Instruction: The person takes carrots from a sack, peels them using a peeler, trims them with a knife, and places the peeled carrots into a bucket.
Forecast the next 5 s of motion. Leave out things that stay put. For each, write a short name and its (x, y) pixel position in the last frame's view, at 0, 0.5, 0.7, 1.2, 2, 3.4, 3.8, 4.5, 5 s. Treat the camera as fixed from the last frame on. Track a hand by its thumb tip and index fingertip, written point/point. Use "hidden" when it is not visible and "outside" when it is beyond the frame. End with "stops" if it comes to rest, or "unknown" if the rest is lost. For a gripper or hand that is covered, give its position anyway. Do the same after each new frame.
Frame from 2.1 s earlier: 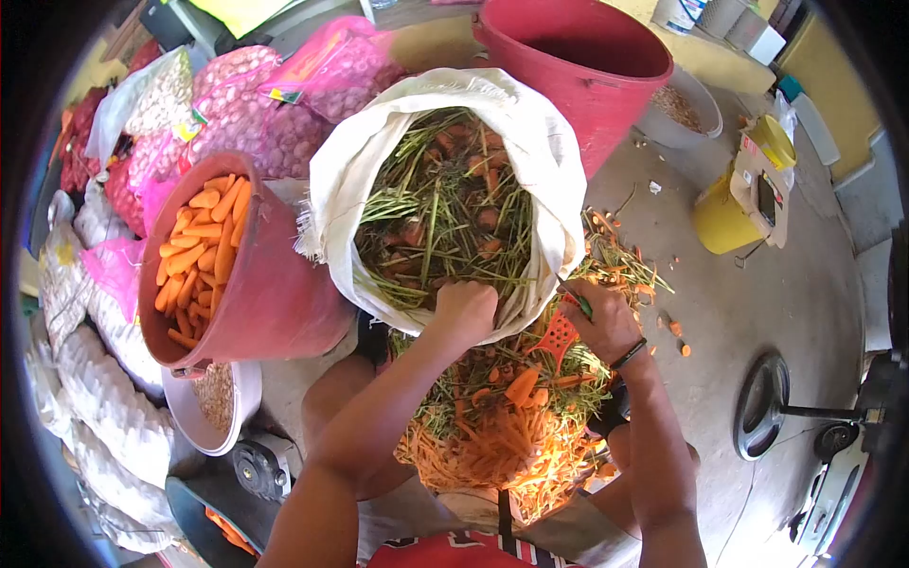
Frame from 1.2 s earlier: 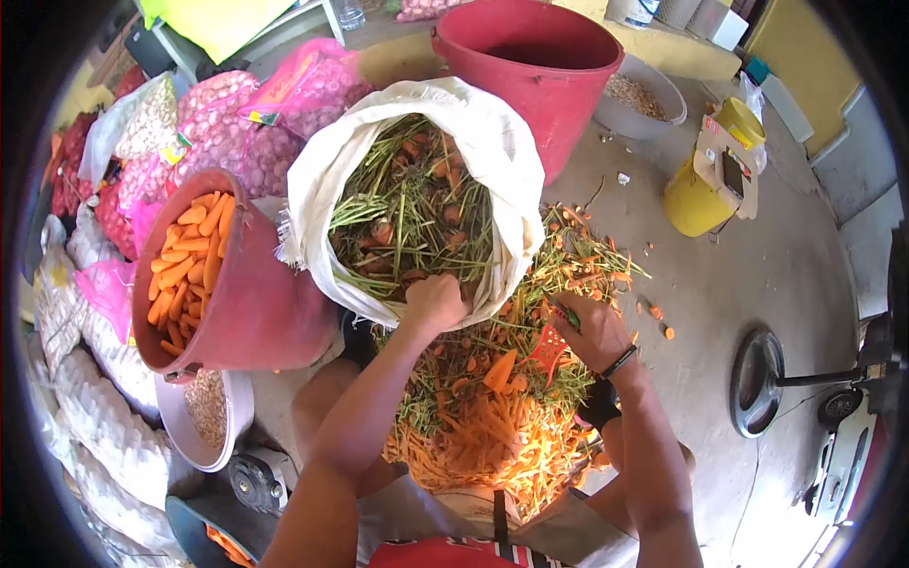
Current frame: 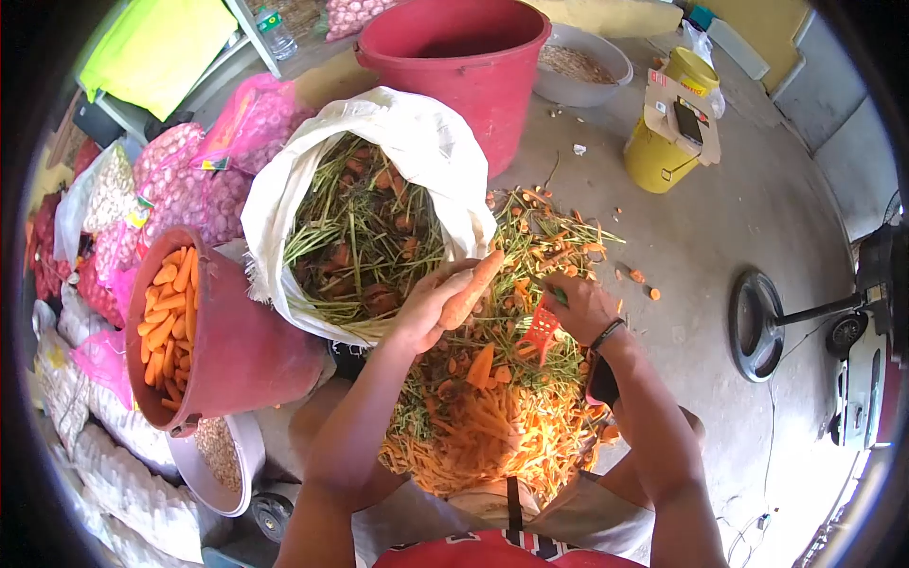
orange-red plastic peeler: (541, 329) (497, 338) (511, 342) (507, 320) (514, 311) (505, 323) (527, 292) (505, 323) (560, 256)
green-handled knife: (552, 291) (510, 298) (525, 304) (547, 302) (558, 296) (538, 325) (568, 284) (539, 322) (602, 249)
tapered carrot: (472, 290) (480, 304) (494, 311) (486, 320) (482, 332) (473, 323) (477, 337) (470, 331) (472, 342)
left hand: (469, 274)/(480, 261) (503, 298)/(498, 298) (511, 311)/(502, 308) (490, 291)/(502, 278) (488, 295)/(506, 283) (480, 287)/(500, 276) (483, 297)/(503, 287) (475, 289)/(493, 281) (479, 300)/(499, 294)
right hand: (547, 298)/(548, 283) (509, 307)/(512, 293) (516, 312)/(521, 300) (508, 323)/(530, 275) (514, 312)/(538, 264) (503, 321)/(532, 271) (523, 297)/(553, 253) (497, 327)/(518, 276) (550, 251)/(590, 224)

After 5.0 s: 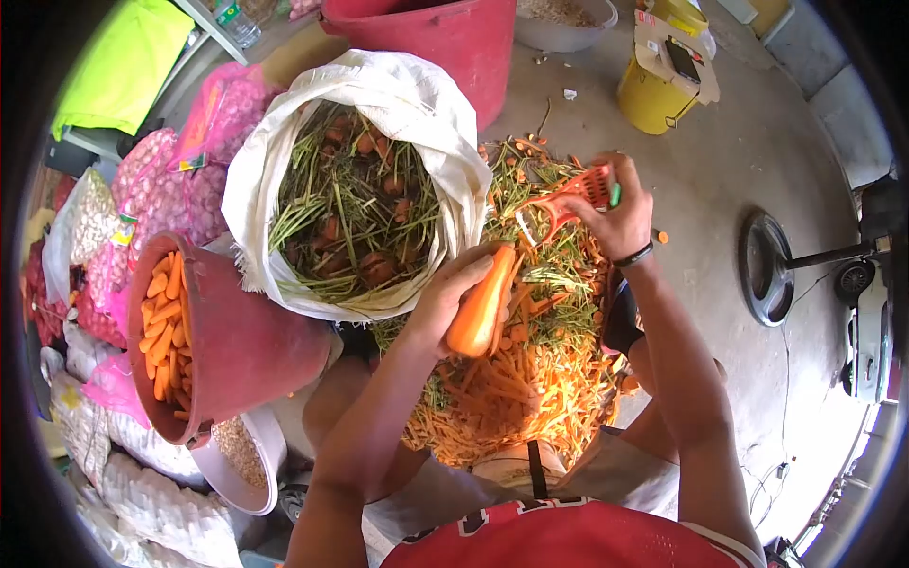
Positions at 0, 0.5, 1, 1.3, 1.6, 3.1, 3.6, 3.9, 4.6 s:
orange-red plastic peeler: (568, 200) (542, 239) (534, 242) (519, 249) (472, 329) (278, 263) (485, 232) (500, 248) (538, 282)
green-handled knife: (614, 190) (586, 228) (572, 230) (559, 219) (528, 226) (488, 290) (539, 217) (549, 230) (551, 260)
tapered carrot: (480, 304) (475, 293) (479, 301) (461, 277) (464, 265) (145, 316) hidden hidden hidden
left hand: (483, 257)/(505, 248) (478, 245)/(502, 236) (480, 251)/(502, 249) (446, 229)/(475, 223) (437, 225)/(458, 218) (180, 308)/(199, 259) (397, 202)/(398, 204) (402, 190)/(386, 188) (398, 185)/(380, 190)
right hand: (556, 196)/(597, 164) (527, 256)/(557, 199) (524, 249)/(553, 198) (524, 235)/(549, 206) (531, 240)/(532, 214) (480, 317)/(481, 288) (510, 224)/(508, 207) (533, 234)/(523, 213) (566, 271)/(546, 249)

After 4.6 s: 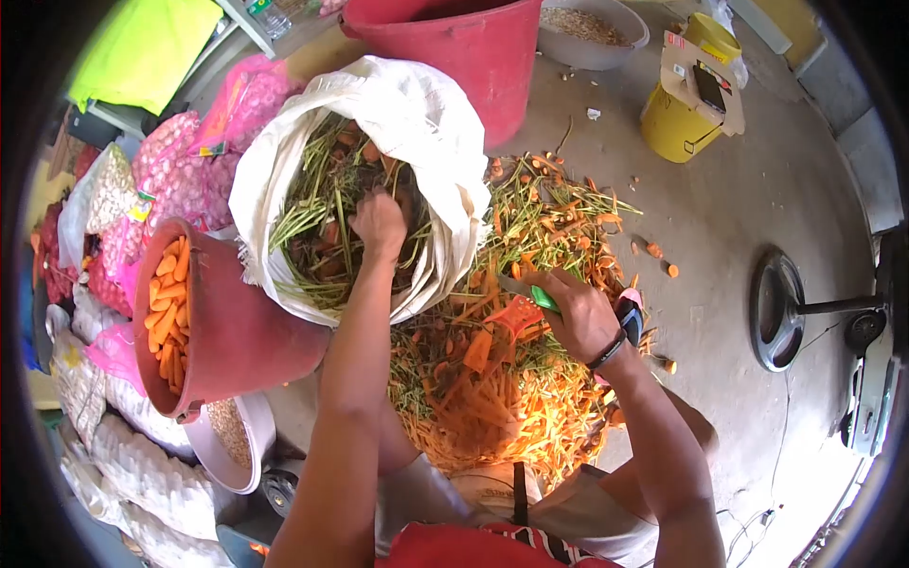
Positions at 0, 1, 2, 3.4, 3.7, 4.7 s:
orange-red plastic peeler: (517, 315) (490, 278) hidden (455, 333) (464, 339) (444, 334)
green-handled knife: (534, 294) (527, 237) (501, 269) (499, 256) (491, 266) (492, 251)
short stubby carrot: hidden (419, 260) (472, 279) (454, 274) (455, 276) (463, 270)
left hand: (400, 197)/(382, 200) (420, 268)/(420, 241) (474, 297)/(479, 258) (458, 283)/(464, 247) (454, 294)/(465, 247) (458, 292)/(467, 242)
right hand: (549, 307)/(529, 282) (502, 252)/(515, 230) (478, 299)/(497, 279) (466, 283)/(501, 268) (459, 301)/(493, 273) (487, 260)/(493, 270)

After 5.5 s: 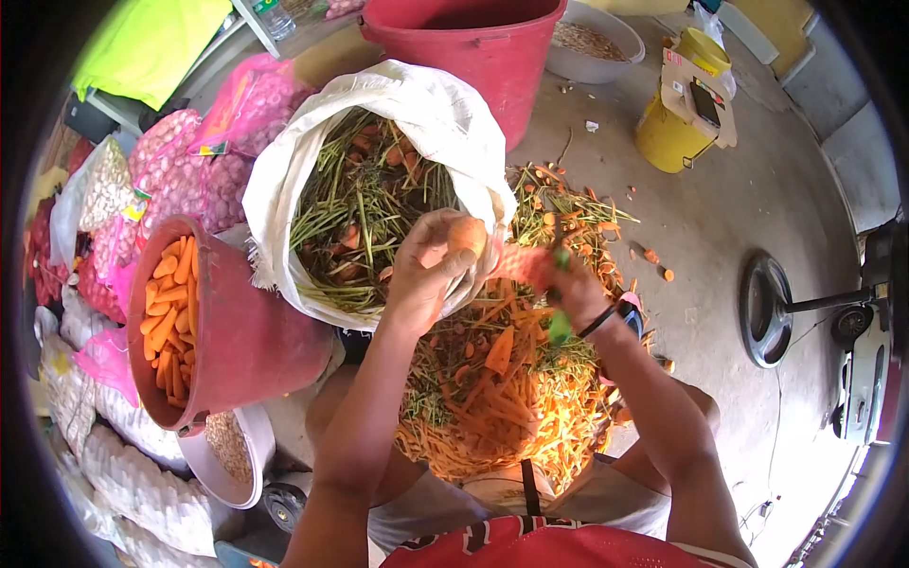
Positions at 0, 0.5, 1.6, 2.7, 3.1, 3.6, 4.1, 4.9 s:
orange-red plastic peeler: (517, 264) (538, 260) (568, 227) (575, 232) (560, 245) (552, 254) (542, 264) (568, 235)
green-handled knife: (560, 258) (585, 224) (622, 211) (630, 219) (614, 226) (606, 232) (602, 242) (610, 224)
short stubby carrot: (466, 239) (504, 284) (488, 288) (501, 290) (502, 291) (503, 285) (499, 283) (401, 254)
left hand: (469, 256)/(458, 217) (506, 300)/(503, 263) (482, 316)/(486, 259) (490, 316)/(491, 254) (495, 320)/(503, 265) (497, 313)/(494, 256) (492, 313)/(492, 257) (384, 268)/(377, 222)
right hand: (539, 268)/(535, 263) (540, 244)/(552, 215) (565, 217)/(583, 186) (560, 233)/(588, 191) (550, 243)/(578, 198) (546, 246)/(576, 200) (539, 252)/(572, 201) (565, 227)/(590, 198)

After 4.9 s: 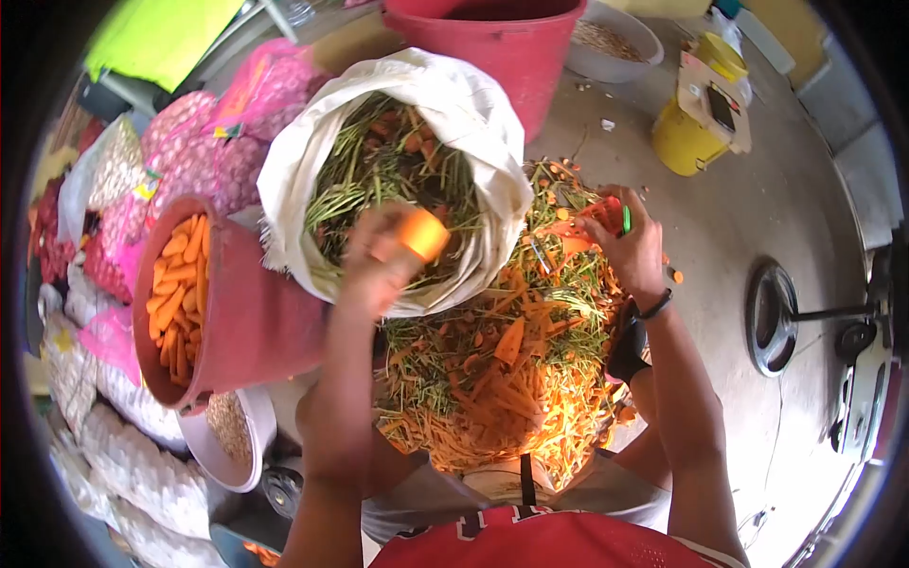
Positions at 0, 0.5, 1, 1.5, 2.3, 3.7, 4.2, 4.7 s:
orange-red plastic peeler: (585, 227) (552, 249) (573, 264) (577, 265) (576, 269) (586, 290) (582, 308) (559, 260)
green-handled knife: (626, 219) (585, 228) (603, 240) (607, 239) (599, 242) (612, 254) (598, 272) (604, 237)
long split carrot: hidden hidden hidden hidden hidden (534, 242) (535, 265) (495, 285)
left hand: (402, 249)/(397, 204) (423, 214)/(419, 195) (451, 232)/(450, 209) (438, 201)/(420, 183) (455, 245)/(461, 238) (557, 241)/(545, 218) (556, 269)/(540, 237) (493, 263)/(509, 247)
right hand: (582, 219)/(608, 192) (556, 235)/(569, 208) (579, 251)/(588, 223) (582, 249)/(591, 221) (581, 254)/(587, 227) (602, 260)/(602, 241) (595, 279)/(596, 271) (578, 244)/(578, 243)

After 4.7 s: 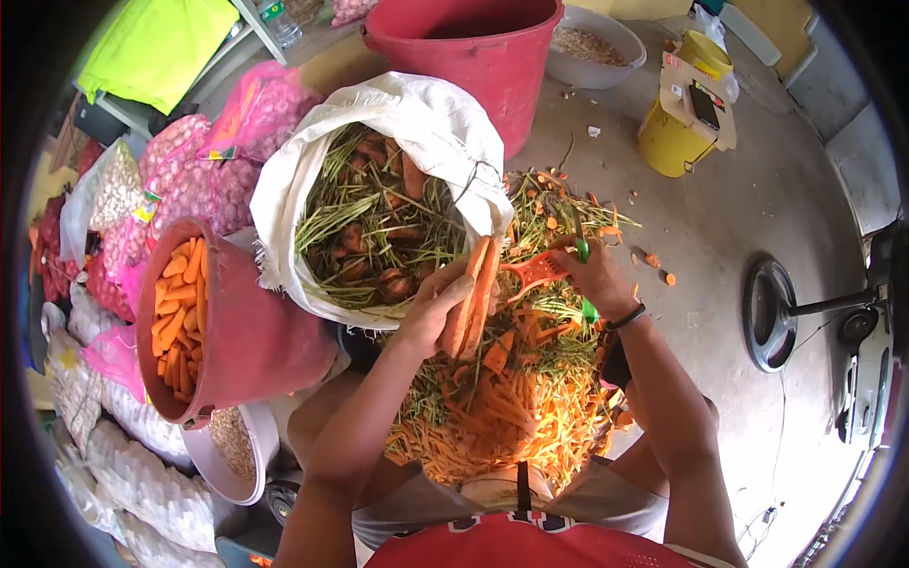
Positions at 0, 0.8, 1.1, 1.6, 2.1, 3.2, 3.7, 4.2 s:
orange-red plastic peeler: (537, 271) hidden hidden (511, 319) (571, 257) (516, 291) (524, 280) (575, 229)
green-handled knife: (581, 246) hidden hidden (539, 308) (623, 245) (563, 268) (573, 252) (617, 220)
long split carrot: (472, 298) (494, 303) (493, 301) (475, 254) (470, 246) (471, 307) (484, 330) (481, 323)
left hand: (467, 278)/(485, 261) (506, 312)/(503, 281) (508, 291)/(507, 273) (454, 219)/(477, 201) (449, 208)/(469, 195) (471, 268)/(492, 250) (482, 283)/(499, 270) (485, 283)/(505, 268)
right hand: (555, 255)/(556, 253) (526, 278)/(525, 303) (528, 276)/(539, 295) (531, 306)/(516, 299) (591, 258)/(583, 244) (516, 285)/(534, 250) (533, 269)/(557, 227) (562, 231)/(595, 205)

